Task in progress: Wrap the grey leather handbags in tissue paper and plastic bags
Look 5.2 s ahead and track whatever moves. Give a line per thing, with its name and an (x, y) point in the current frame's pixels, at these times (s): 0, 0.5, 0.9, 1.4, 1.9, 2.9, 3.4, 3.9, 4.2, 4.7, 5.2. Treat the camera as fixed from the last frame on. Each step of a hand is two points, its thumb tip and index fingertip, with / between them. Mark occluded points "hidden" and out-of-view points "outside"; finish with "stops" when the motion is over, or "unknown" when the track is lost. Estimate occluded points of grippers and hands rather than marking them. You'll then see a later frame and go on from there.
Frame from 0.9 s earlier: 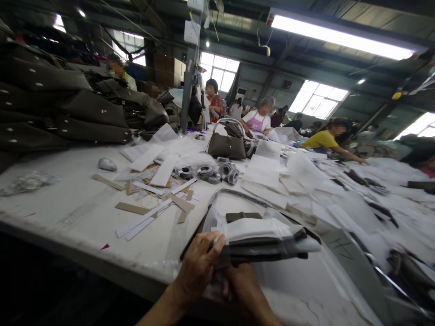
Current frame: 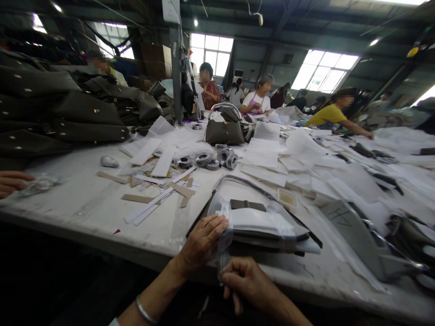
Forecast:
clear plastic wrapping strip: (224, 254) (217, 261) (218, 262) (215, 262) (216, 267) (224, 229) (223, 244) (219, 266) (220, 261) (223, 229) (226, 223)
left hand: (215, 234)/(228, 223) (217, 235)/(231, 228) (217, 242)/(229, 228) (221, 236)/(228, 237) (222, 236)/(229, 234) (223, 235)/(225, 235) (216, 239)/(228, 235) (217, 235)/(229, 232) (218, 237)/(228, 236) (225, 236)/(226, 233) (223, 225)/(223, 235)
right hand: (221, 277)/(224, 283) (234, 309)/(232, 308) (228, 237)/(226, 238) (223, 280)/(217, 270) (226, 277)/(214, 282) (227, 228)/(227, 234) (227, 255)/(230, 261) (219, 302)/(220, 307) (224, 281)/(226, 290) (227, 224)/(228, 231) (230, 220)/(229, 226)

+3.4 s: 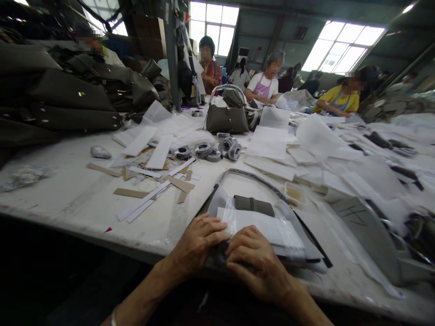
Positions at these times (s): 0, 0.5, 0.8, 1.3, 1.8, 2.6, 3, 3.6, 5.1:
clear plastic wrapping strip: (223, 249) (219, 272) (220, 269) (224, 231) (227, 223) stops
left hand: (216, 242)/(229, 237) (217, 237)/(230, 234) (218, 239)/(229, 238) (226, 238)/(227, 235) (224, 226)/(223, 236) (233, 251)/(237, 237) (230, 247)/(237, 234) (221, 241)/(233, 229) (234, 250)/(236, 231)
right hand: (228, 263)/(230, 271) (217, 314)/(218, 318) (223, 295)/(226, 304) (229, 227)/(229, 234) (231, 219)/(231, 226) (233, 214)/(234, 210) (342, 220)/(338, 218) (425, 247)/(426, 258) unknown

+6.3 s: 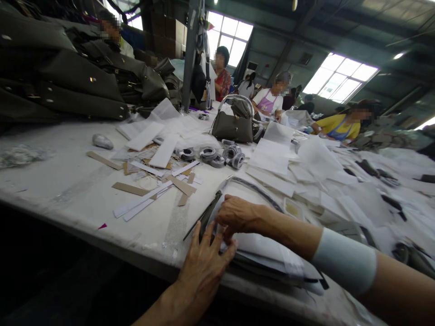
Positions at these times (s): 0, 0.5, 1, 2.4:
left hand: (230, 255)/(236, 241) (224, 254)/(237, 241) (226, 273)/(237, 250) (174, 161)/(169, 158)
right hand: (224, 237)/(226, 229) (240, 212)/(241, 215) (232, 237)/(227, 238) (221, 210)/(219, 205)

